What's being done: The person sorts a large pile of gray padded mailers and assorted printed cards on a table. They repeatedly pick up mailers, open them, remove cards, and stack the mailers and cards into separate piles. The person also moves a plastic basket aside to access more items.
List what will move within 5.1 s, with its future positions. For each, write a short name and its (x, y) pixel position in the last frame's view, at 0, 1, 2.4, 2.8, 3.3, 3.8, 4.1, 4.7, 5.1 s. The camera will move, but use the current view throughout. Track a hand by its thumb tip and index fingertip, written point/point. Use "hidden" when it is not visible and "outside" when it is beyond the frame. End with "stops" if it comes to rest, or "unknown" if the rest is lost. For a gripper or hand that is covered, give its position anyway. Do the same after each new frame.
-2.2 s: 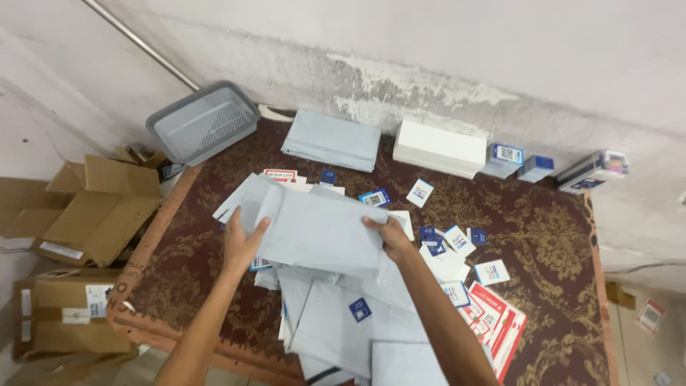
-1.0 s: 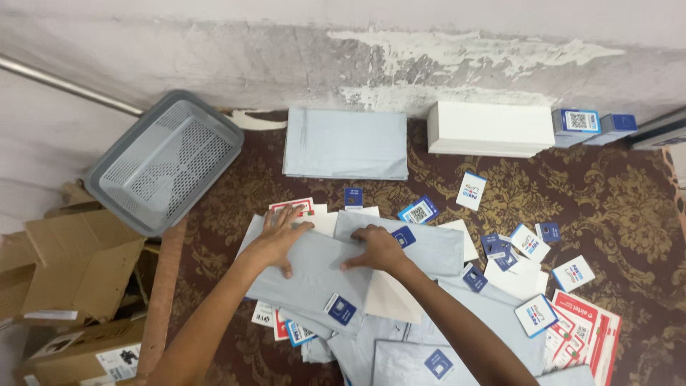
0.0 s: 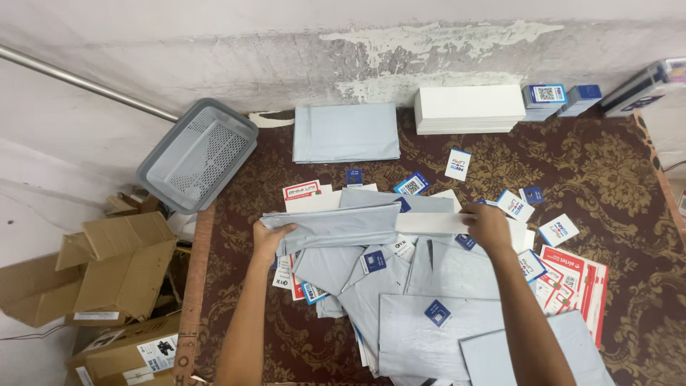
gray mailer: (332, 227) (345, 127) stops
gray mailer: (370, 200) (370, 200) (385, 150) (400, 177) stops
bunch of gray mailers: (325, 268) (325, 268) (322, 246) (301, 199) (307, 214) (343, 224) (361, 214) (305, 232) (334, 179)
long white envelope: (434, 223) (475, 223) stops
left hand: (297, 227)/(290, 220) (304, 135)/(295, 120) (314, 222)/(313, 214) (269, 191)/(269, 186) (267, 218)/(254, 204) (293, 228)/(290, 214) (320, 227)/(294, 207) (265, 225)/(263, 216) (292, 165)/(284, 151)
right hand: (470, 222)/(462, 211) (384, 147)/(397, 134) (420, 141)/(423, 138) (422, 155)/(440, 138) (366, 220)/(370, 206) (411, 200)/(401, 198) (398, 208)/(400, 196) (372, 219)/(374, 225) (382, 174)/(385, 169)

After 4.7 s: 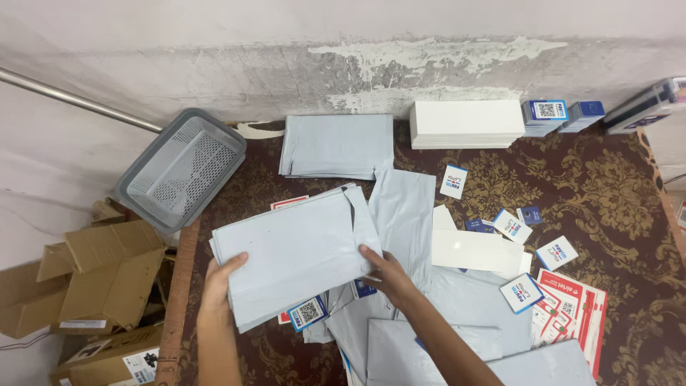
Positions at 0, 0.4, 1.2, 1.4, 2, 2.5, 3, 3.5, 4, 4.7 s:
gray mailer: (404, 218) (404, 218) (404, 218) (404, 218) (404, 218) (404, 218) (404, 218) (401, 228) (410, 226) (353, 212)
bunch of gray mailers: (295, 255) (327, 196) (340, 140) (340, 143) (327, 114) (340, 141) (341, 136) (340, 147) stops
left hand: (249, 254)/(248, 242) (282, 185)/(274, 169) (291, 146)/(286, 132) (298, 145)/(290, 135) (322, 98)/(312, 93) (297, 156)/(283, 141) (311, 175)/(309, 144) (322, 200)/(310, 176) (376, 222)/(373, 216) (301, 232)/(298, 227)
right hand: (365, 247)/(368, 251) (377, 196)/(380, 189) (381, 152)/(395, 142) (386, 151)/(393, 145) (347, 171)/(352, 134) (331, 148)/(339, 158) (376, 169)/(396, 138) (412, 196)/(431, 173) (434, 224)/(435, 212) (416, 223)/(417, 214)

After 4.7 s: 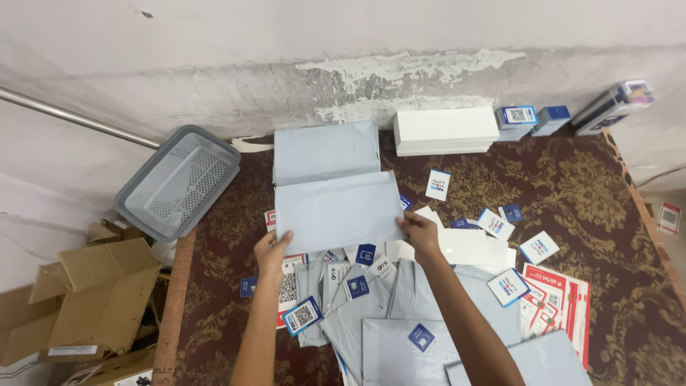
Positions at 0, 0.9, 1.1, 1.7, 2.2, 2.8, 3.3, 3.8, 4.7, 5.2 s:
gray mailer: (339, 212) (326, 153) stops
bunch of gray mailers: hidden (426, 299) (426, 299) (440, 281) (425, 282) (305, 307) outside outside (285, 331) (286, 332)
gray mailer with black strip: hidden hidden (405, 365) (405, 365) (405, 365) (405, 365) (392, 357) (399, 337) (397, 325) (386, 334)
small blue SIM card: (421, 338) (421, 338) (421, 338) (421, 338) (421, 338) (420, 345) (435, 330) (463, 320) (463, 320) (374, 355)
left hand: (291, 234)/(287, 230) (300, 187)/(284, 173) (360, 305)/(356, 269) (350, 323)/(331, 313) (414, 303)/(384, 273) (303, 327)/(295, 326) outside/(275, 383) (275, 361)/(265, 356) (250, 298)/(251, 299) (256, 309)/(244, 307)
right hand: (397, 220)/(399, 213) (391, 198)/(391, 191) (417, 291)/(407, 248) (436, 254)/(445, 233) (451, 274)/(455, 248) (422, 370)/(420, 334) (413, 377)/(408, 327) (435, 283)/(441, 267) (309, 301)/(316, 299) outside/(359, 339)

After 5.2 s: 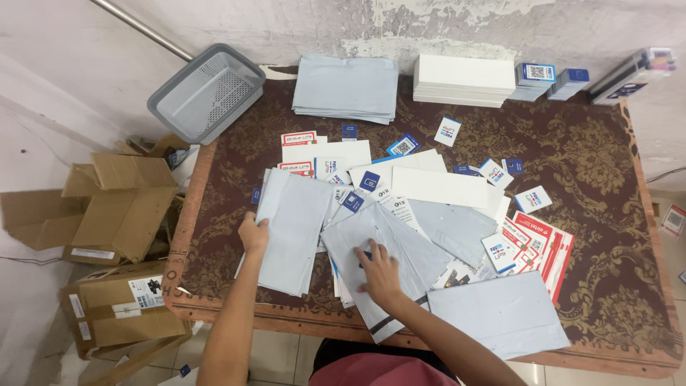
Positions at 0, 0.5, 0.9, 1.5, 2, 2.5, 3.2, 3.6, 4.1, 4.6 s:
bunch of gray mailers: (292, 231) (282, 237) (282, 237) (282, 237) (282, 237) (282, 237) (282, 237) (282, 237) (282, 237) (290, 292)
gray mailer with black strip: (381, 257) (383, 268) (378, 257) (398, 201) (360, 184) (279, 218) (271, 221) (276, 220) (283, 219) (280, 224)
small blue SIM card: (367, 257) (419, 245) (461, 236) stops
We're Hiring flyer: hidden hidden hidden (392, 279) (392, 279) (392, 279) (392, 279) (392, 279) (392, 279) (373, 289)
We're Hiring flyer: hidden hidden hidden hidden hidden (578, 291) (578, 291) (435, 324) (371, 262) (361, 244)
left hand: (266, 218)/(255, 215) (400, 263)/(419, 250) (381, 232)/(386, 228) (388, 183)/(395, 183) (318, 178)/(321, 172) (266, 224)/(239, 207) (266, 234)/(239, 219) (268, 233)/(244, 224) (264, 219)/(258, 217) (278, 222)/(269, 221)
right hand: (356, 289)/(356, 249) (433, 240)/(436, 226) (426, 244)/(434, 238) (496, 219)/(485, 201) (381, 204)/(388, 202) (411, 224)/(420, 211) (542, 262)/(576, 272) (433, 307)/(451, 296) (357, 300)/(370, 249) (369, 272)/(372, 253)

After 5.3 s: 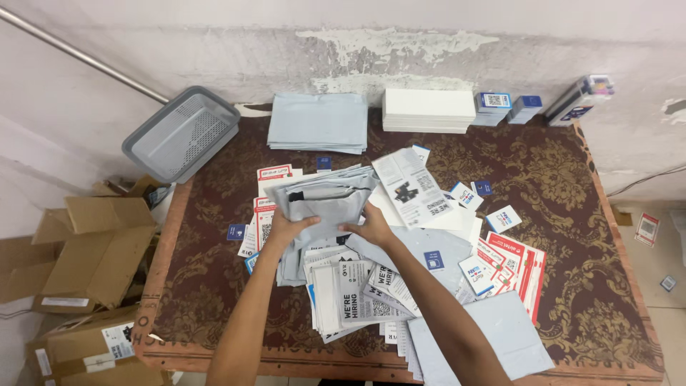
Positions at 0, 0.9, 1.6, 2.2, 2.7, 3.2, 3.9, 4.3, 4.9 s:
bunch of gray mailers: (325, 193) (347, 157) (385, 154) (329, 87) (322, 84) (322, 90) (322, 93) (322, 95) (319, 85)
gray mailer with black strip: (325, 211) (285, 214) (342, 187) (325, 112) (320, 106) (320, 107) (322, 104) (321, 104) (318, 89)
left hand: (318, 217)/(296, 199) (300, 220)/(291, 207) (339, 178)/(333, 172) (322, 94)/(324, 82) (317, 146)/(318, 117) (310, 143)/(313, 115) (332, 139)/(328, 111) (333, 133)/(337, 107) (311, 103)/(320, 94)
right hand: (341, 229)/(351, 197) (556, 205)/(601, 203) (360, 205)/(356, 200) (315, 141)/(306, 144) (333, 146)/(326, 147) (354, 147)/(369, 139) (368, 135)/(364, 135) (367, 122)/(365, 128) (387, 95)/(366, 111)

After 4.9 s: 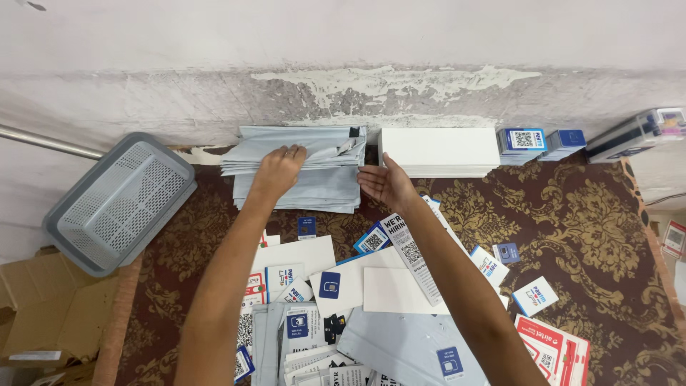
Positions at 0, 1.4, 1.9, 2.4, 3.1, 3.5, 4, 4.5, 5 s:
bunch of gray mailers: (295, 157) (295, 170) (295, 169) (290, 183) (290, 183) (289, 179) (285, 169) (259, 141) (269, 158)
gray mailer with black strip: (297, 147) (294, 163) (295, 165) (290, 178) (290, 178) (290, 174) (286, 163) (259, 142) (269, 155)
left hand: (290, 161)/(300, 148) (245, 181)/(224, 173) (247, 155)/(225, 143) (258, 339)/(230, 324) (316, 244)/(311, 239) (355, 187)/(332, 168) (345, 160)/(341, 153) (276, 143)/(277, 128) (220, 160)/(198, 137)
right hand: (387, 150)/(360, 167) (307, 179)/(307, 196) (346, 165)/(353, 156) (374, 335)/(381, 280) (371, 362)/(372, 324) outside/(374, 343) (377, 361)/(373, 327) (343, 298)/(331, 298) (324, 176)/(329, 173)

